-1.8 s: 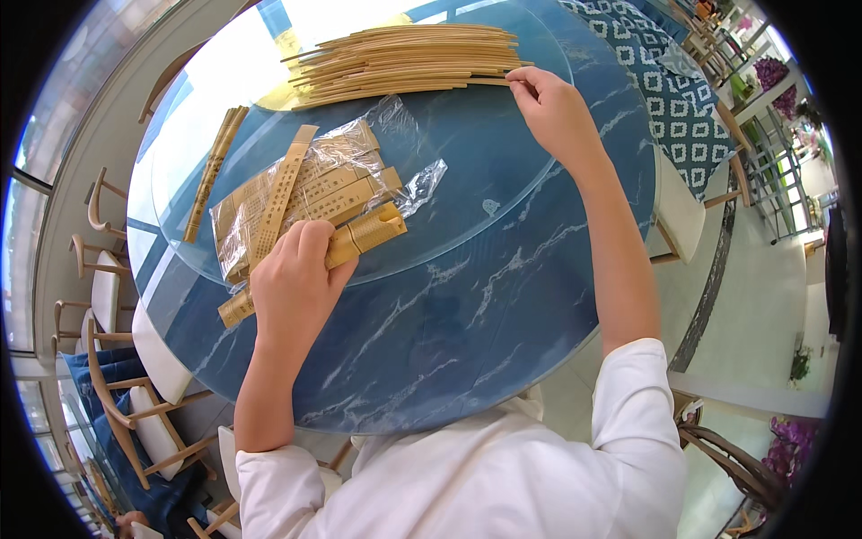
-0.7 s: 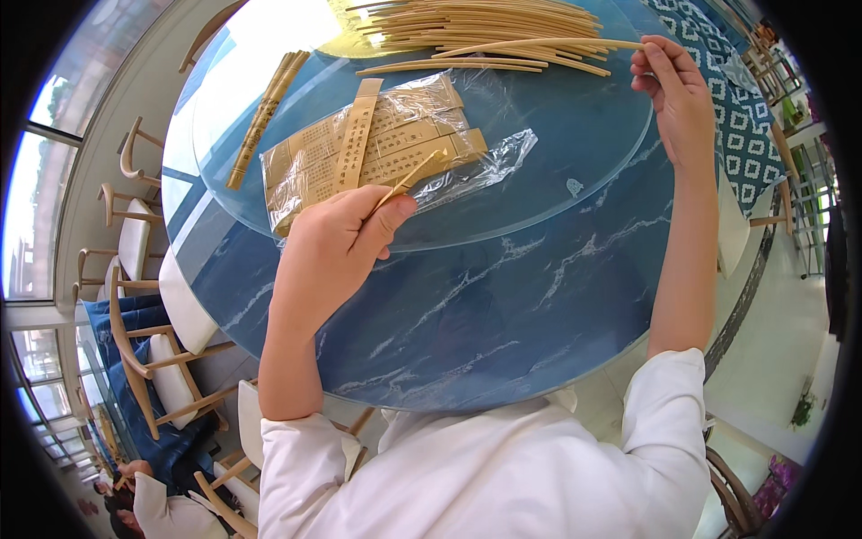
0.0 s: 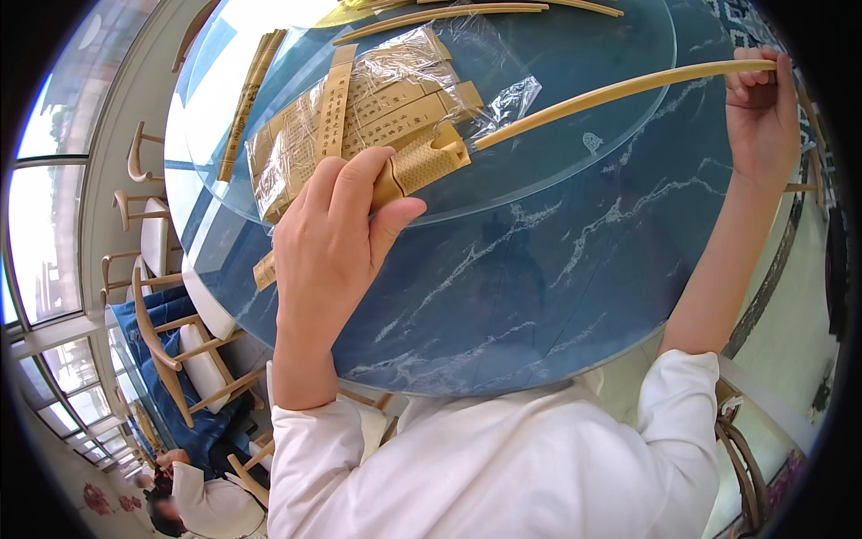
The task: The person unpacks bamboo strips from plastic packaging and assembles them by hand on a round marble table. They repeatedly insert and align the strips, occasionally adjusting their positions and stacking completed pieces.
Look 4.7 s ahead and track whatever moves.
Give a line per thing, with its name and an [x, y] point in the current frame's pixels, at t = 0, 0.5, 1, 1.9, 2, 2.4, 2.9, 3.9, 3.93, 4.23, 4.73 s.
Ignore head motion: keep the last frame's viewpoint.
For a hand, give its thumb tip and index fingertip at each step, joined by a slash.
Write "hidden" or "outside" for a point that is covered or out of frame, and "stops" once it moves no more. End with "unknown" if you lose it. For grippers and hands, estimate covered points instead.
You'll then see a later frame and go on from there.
brown paper chopstick sleeve: [377, 186] [380, 198] [370, 206] [353, 222] [352, 223] [351, 225] [357, 227] [363, 229] [362, 229] [361, 235] [375, 216]
bamboo chopstick: [630, 85] [627, 91] [617, 97] [539, 159] [539, 159] [510, 172] [480, 179] [468, 181] [466, 182] [463, 181] [473, 164]
left hand: [427, 206]/[380, 159] [430, 205]/[391, 164] [436, 199]/[409, 161] [433, 199]/[418, 191] [433, 200]/[417, 193] [438, 201]/[421, 196] [444, 202]/[419, 202] [442, 204]/[419, 200] [441, 204]/[418, 200] [445, 208]/[419, 195] [479, 204]/[440, 169]

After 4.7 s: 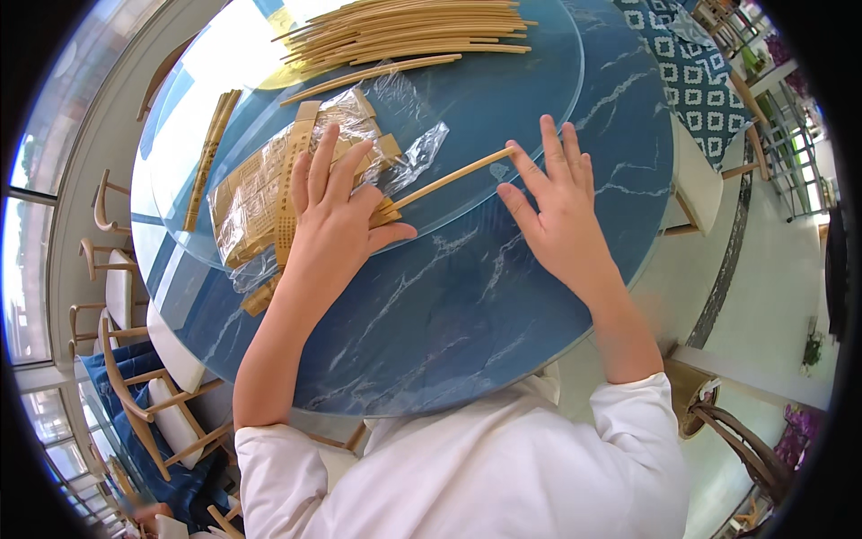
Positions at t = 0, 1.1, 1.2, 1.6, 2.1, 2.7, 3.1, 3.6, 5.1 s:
brown paper chopstick sleeve: [321, 256] [312, 255] [313, 255] [317, 257] [317, 257] [317, 258] [334, 247] [412, 165] [351, 234]
left hand: [408, 238]/[372, 211] [416, 237]/[367, 208] [417, 237]/[368, 209] [416, 234]/[380, 210] [415, 231]/[381, 208] [413, 237]/[379, 213] [423, 225]/[382, 207] [369, 226]/[346, 224] [351, 258]/[337, 257]
right hand: [501, 191]/[512, 146] [457, 222]/[469, 165] [443, 230]/[456, 173] [402, 277]/[417, 200] [398, 283]/[414, 205] [421, 235]/[433, 183] [416, 209]/[419, 200] [515, 95]/[499, 97] [389, 187]/[376, 147]

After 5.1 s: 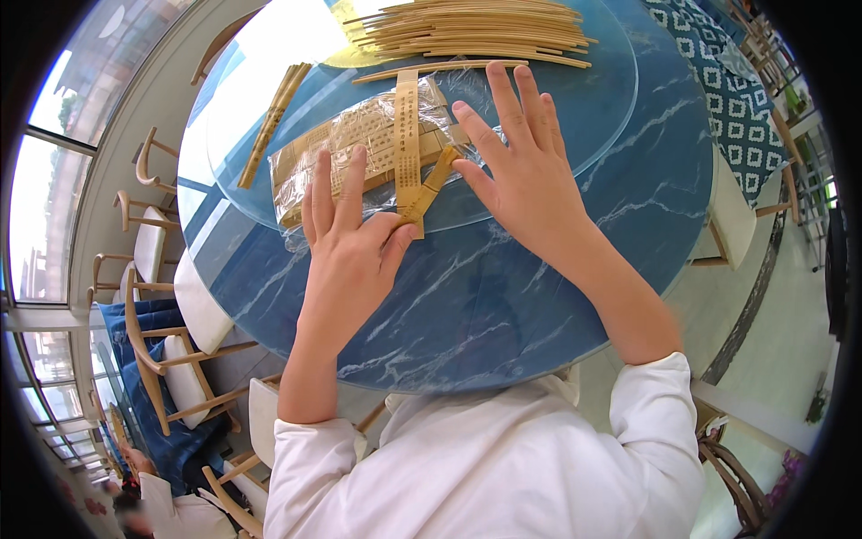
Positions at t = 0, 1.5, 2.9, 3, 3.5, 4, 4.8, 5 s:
brown paper chopstick sleeve: [415, 209] [263, 140] [274, 139] stops
left hand: [410, 232]/[396, 230] [253, 153]/[249, 162] [299, 171]/[301, 135] [315, 169]/[315, 134] [371, 180]/[358, 156] [374, 183]/[362, 161] unknown
right hand: [457, 171]/[450, 131] [470, 160]/[473, 92] [498, 70]/[507, 71] [501, 70]/[507, 68] [475, 125]/[475, 122] [473, 149]/[465, 126] stops

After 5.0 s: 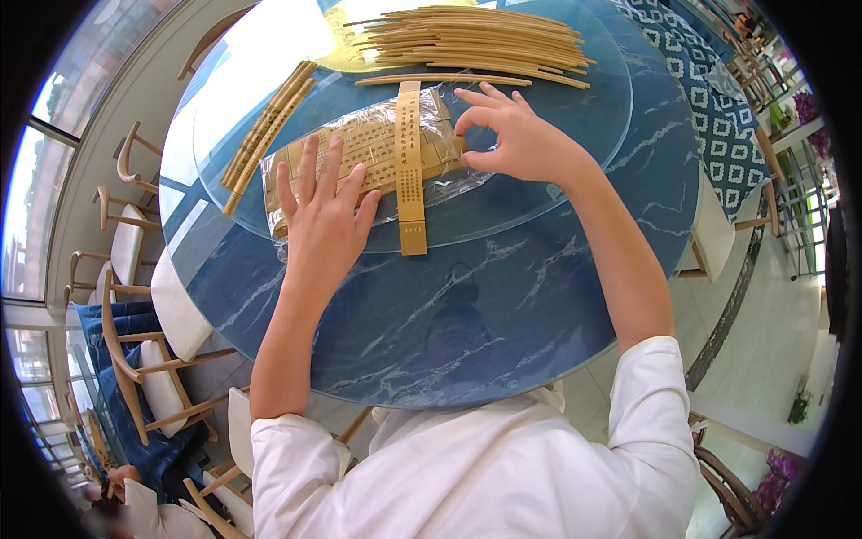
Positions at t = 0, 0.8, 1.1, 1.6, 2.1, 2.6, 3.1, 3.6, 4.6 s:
brown paper chopstick sleeve: hidden [386, 155] [408, 148] [449, 133] [529, 73] [431, 174] [453, 168] [478, 141] [409, 192]
left hand: [371, 193]/[359, 171] [373, 193]/[359, 170] [372, 193]/[360, 168] [373, 194]/[363, 167] [427, 204]/[389, 123] [433, 205]/[413, 158] [486, 177]/[477, 150] [453, 161]/[443, 142] [480, 192]/[472, 167]
right hand: [469, 157]/[465, 139] [449, 130]/[453, 141] [470, 115]/[481, 127] [554, 81]/[562, 97] [548, 124]/[554, 114] [526, 131]/[520, 135] [537, 132]/[532, 144] [570, 119]/[568, 128] [503, 80]/[504, 77]

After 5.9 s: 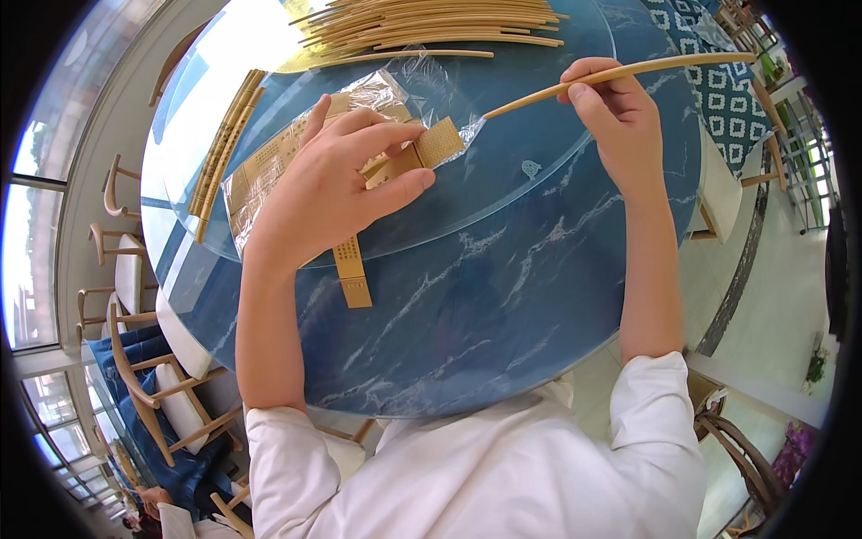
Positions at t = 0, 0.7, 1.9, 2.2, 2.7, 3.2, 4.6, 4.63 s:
brown paper chopstick sleeve: [366, 178] [376, 195] [392, 238] [398, 237] [394, 225] [371, 248] [381, 256] [381, 257]
bamboo chopstick: [620, 71] [576, 84] [624, 99] [626, 94] [561, 86] [554, 125] [567, 136] [566, 136]
left hand: [417, 174]/[414, 142] [392, 157]/[402, 129] [420, 158]/[434, 138] [422, 162]/[428, 152] [434, 208]/[446, 162] [422, 237]/[439, 192] [439, 231]/[435, 206] [439, 230]/[432, 201]
right hand: [571, 83]/[561, 74] [583, 81]/[560, 70] [585, 104]/[580, 87] [579, 101]/[575, 82] [541, 94]/[528, 92] [528, 133]/[517, 135] [570, 118]/[560, 128] [567, 119]/[559, 129]

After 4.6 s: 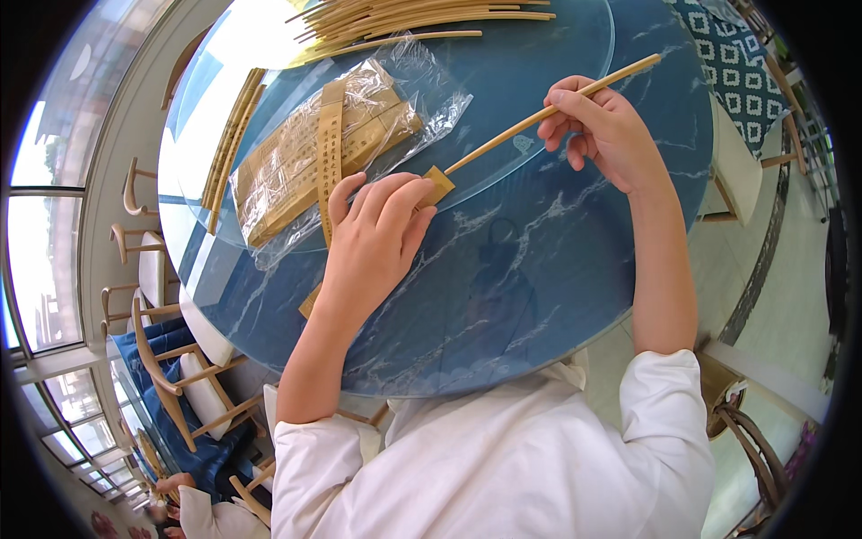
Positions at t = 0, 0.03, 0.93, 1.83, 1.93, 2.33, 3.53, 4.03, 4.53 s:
bamboo chopstick: [555, 108] [554, 109] [565, 112] [566, 118] [569, 117] [566, 117] [565, 124] [561, 122] [557, 124]
left hand: [432, 213]/[424, 188] [432, 211]/[421, 183] [434, 220]/[424, 182] [438, 222]/[426, 186] [437, 221]/[427, 187] [434, 225]/[419, 191] [424, 220]/[412, 201] stops
right hand: [557, 89]/[550, 101] [554, 91]/[548, 102] [558, 101]/[549, 110] [553, 112]/[540, 120] [555, 110]/[542, 119] [551, 111]/[539, 121] [544, 129]/[540, 133] [544, 121]/[536, 123] [543, 124]/[531, 121]

